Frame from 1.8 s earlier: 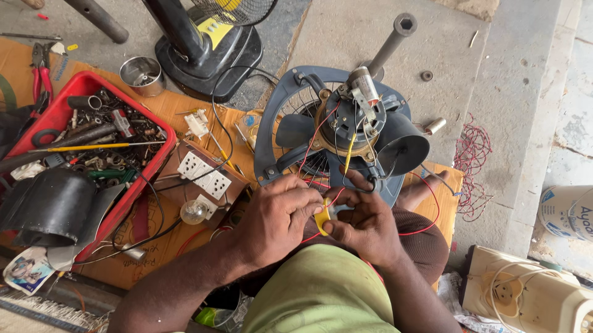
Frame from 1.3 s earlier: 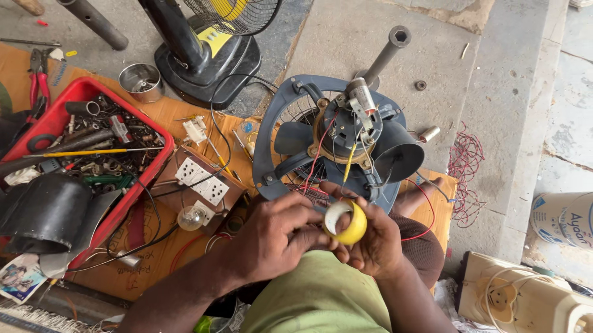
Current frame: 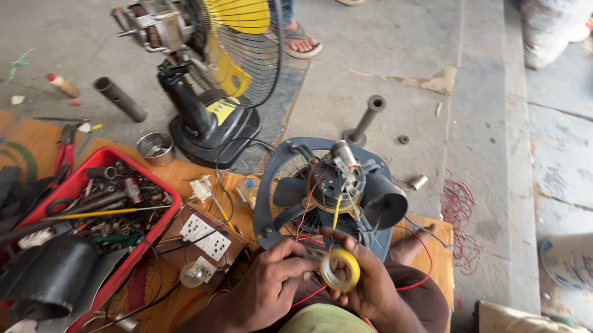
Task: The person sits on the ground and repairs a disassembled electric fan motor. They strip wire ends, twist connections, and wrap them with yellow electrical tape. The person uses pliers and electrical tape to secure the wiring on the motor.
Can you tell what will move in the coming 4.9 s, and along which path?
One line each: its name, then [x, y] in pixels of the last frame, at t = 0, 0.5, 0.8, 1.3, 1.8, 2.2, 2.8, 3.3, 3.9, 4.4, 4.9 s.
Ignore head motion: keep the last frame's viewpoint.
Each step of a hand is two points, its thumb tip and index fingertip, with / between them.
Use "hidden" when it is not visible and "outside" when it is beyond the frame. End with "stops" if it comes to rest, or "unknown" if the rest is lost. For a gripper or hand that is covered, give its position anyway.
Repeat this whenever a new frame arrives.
yellow electrical tape roll: [340, 270] [325, 256] [329, 275] [349, 244] [323, 254] [327, 261] [340, 277] [316, 249] [323, 263] [327, 257] [324, 272]
long red wire: [311, 294] [303, 306] [306, 313] [310, 297] [332, 253] [321, 290] [313, 299] [313, 297] [318, 297] [325, 291] [325, 295]
left hand: [308, 274]/[316, 265] [316, 261]/[305, 264] [315, 270]/[317, 264] [316, 284]/[319, 273] [320, 259]/[315, 253] [318, 268]/[323, 255] [312, 267]/[323, 262] [314, 247]/[306, 264] [311, 264]/[310, 261] [318, 265]/[318, 259] [308, 255]/[313, 255]
right hand: [354, 244]/[327, 233] [328, 272]/[343, 222] [341, 269]/[347, 223] [369, 245]/[343, 236] [333, 264]/[341, 225] [331, 276]/[340, 237] [346, 261]/[336, 247] [327, 273]/[333, 228] [326, 272]/[331, 240] [358, 280]/[350, 257] [340, 267]/[332, 256]

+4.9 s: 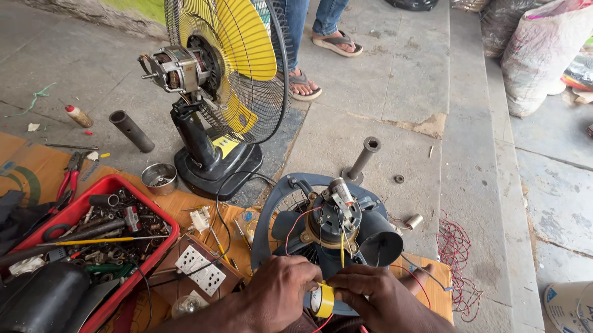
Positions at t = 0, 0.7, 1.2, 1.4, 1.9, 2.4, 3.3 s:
yellow electrical tape roll: [322, 300] [327, 277] [327, 296] [336, 305] [325, 262] [346, 289] [349, 270]
long red wire: [323, 325] [303, 225] [314, 216] [326, 231] [308, 224] [311, 316] [325, 308]
left hand: [308, 282]/[313, 282] [317, 270]/[323, 262] [330, 274]/[330, 252] [332, 290]/[349, 287] [318, 258]/[321, 252] [334, 267]/[339, 239] [337, 253]/[339, 237]
right hand: [339, 296]/[331, 285] [353, 283]/[348, 274] [360, 285]/[354, 277] [361, 288]/[354, 283] [357, 282]/[353, 270] [371, 282]/[363, 273] [369, 280]/[360, 261]

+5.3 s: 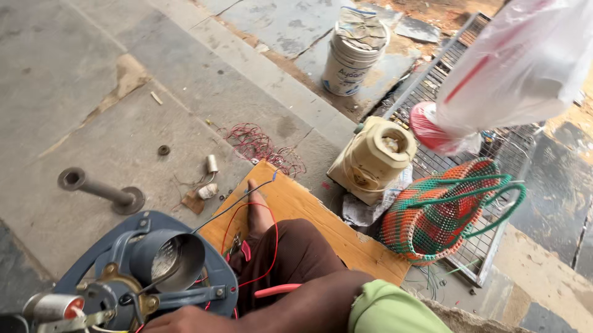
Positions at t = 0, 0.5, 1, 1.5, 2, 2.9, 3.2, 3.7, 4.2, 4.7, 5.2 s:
yellow electrical tape roll: hidden hidden outside outside [93, 307] [135, 241] [129, 303] [129, 320] [108, 308] [111, 316] [131, 292]
long red wire: [275, 250] [277, 249] [128, 319] [80, 287] [120, 309] [207, 274] [202, 279] [203, 278] [193, 270] [198, 274] [208, 281]
right hand: outside outside outside outside/[46, 332] outside [150, 259]/[131, 266] outside/[110, 332] outside outside outside outside/[119, 330]

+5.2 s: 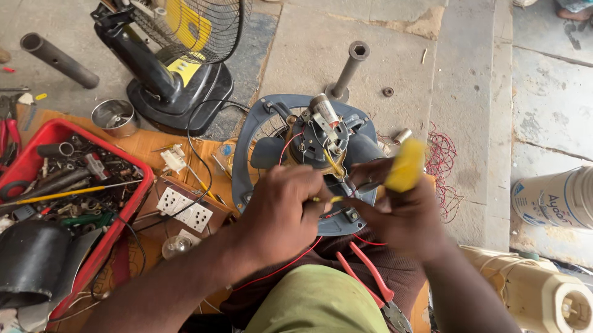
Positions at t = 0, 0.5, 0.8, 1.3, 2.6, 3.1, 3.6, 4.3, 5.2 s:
yellow electrical tape roll: [406, 166] [377, 171] [349, 178] [368, 164] [372, 145] [374, 130] [391, 134] [386, 132] [397, 140]
long red wire: [335, 199] [298, 257] stops
wire with yellow taped end: [333, 164] [333, 164] [343, 179] [297, 184] hidden [314, 200] stops
thin black wire: hidden hidden hidden hidden hidden [334, 155] [322, 154] [327, 159] [344, 157]
left hand: [323, 203]/[318, 203] [328, 231]/[312, 204] [308, 200]/[301, 182] [284, 200]/[265, 181] [301, 178]/[302, 168] [318, 159]/[319, 149] [316, 158]/[317, 151] [309, 161]/[309, 157] [339, 161]/[340, 151]
right hand: [361, 198]/[373, 175] [356, 206]/[358, 182] [336, 201]/[345, 184] [347, 183]/[369, 179] [349, 160]/[368, 158] [349, 145]/[370, 142] [366, 143]/[361, 140] [351, 161]/[361, 148] [356, 151]/[358, 145]

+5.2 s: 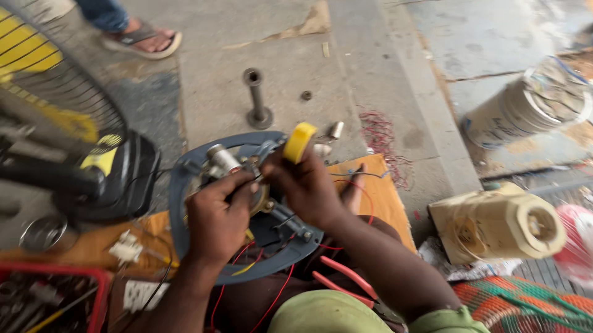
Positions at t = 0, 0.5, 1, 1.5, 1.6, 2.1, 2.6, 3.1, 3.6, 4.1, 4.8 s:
yellow electrical tape roll: [299, 142] [284, 158] [268, 174] [264, 183] [261, 182] [282, 155] [290, 161] [280, 181] [259, 194] [248, 167] [259, 178]
thin black wire: [258, 179] [261, 175] [257, 176] [246, 170] [244, 170] hidden hidden hidden hidden hidden hidden
left hand: [253, 185]/[252, 175] [255, 186]/[259, 178] [254, 186]/[255, 164] [238, 173]/[239, 169] [236, 173]/[237, 168] [270, 188]/[268, 176] [253, 183]/[250, 171] [246, 181]/[246, 178] [241, 180]/[247, 176] [236, 180]/[241, 175] [228, 172]/[236, 173]
right hand: [268, 168]/[268, 162] [282, 183]/[277, 168] [280, 194]/[270, 179] [272, 201]/[268, 191] [268, 201]/[266, 193] [260, 172]/[257, 144] [293, 173]/[290, 163] [291, 196]/[286, 178] [277, 218]/[270, 171] [265, 191]/[259, 130] [267, 195]/[269, 162]

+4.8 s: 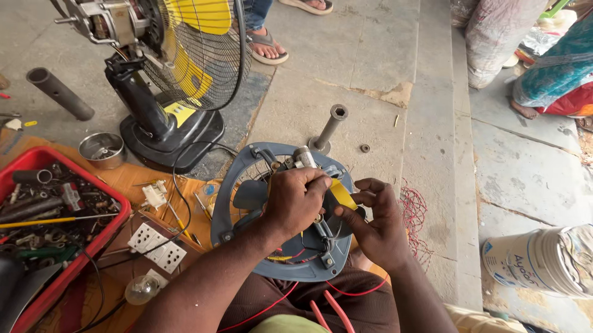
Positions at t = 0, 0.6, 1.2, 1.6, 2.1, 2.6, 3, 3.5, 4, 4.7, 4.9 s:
yellow electrical tape roll: [342, 195] [333, 163] [341, 191] [348, 190] [335, 192] [336, 180] [342, 198] [342, 201] [315, 176] [322, 176] [321, 178]
left hand: [328, 177]/[331, 181] [326, 181]/[330, 181] [326, 173]/[326, 176] [324, 176]/[325, 175] [321, 174]/[320, 174] [323, 174]/[324, 169] [331, 182]/[327, 185] [313, 194]/[313, 181] [297, 169]/[298, 169] [304, 164]/[309, 162] [305, 172]/[308, 164]
right hand: [340, 213]/[358, 187] [346, 195]/[363, 148] [341, 211]/[360, 183] [359, 222]/[372, 178] [352, 226]/[358, 169] [342, 201]/[359, 166] [341, 210]/[348, 175] [332, 222]/[329, 180] [310, 181]/[305, 174] [319, 182]/[315, 170] [319, 188]/[313, 172]

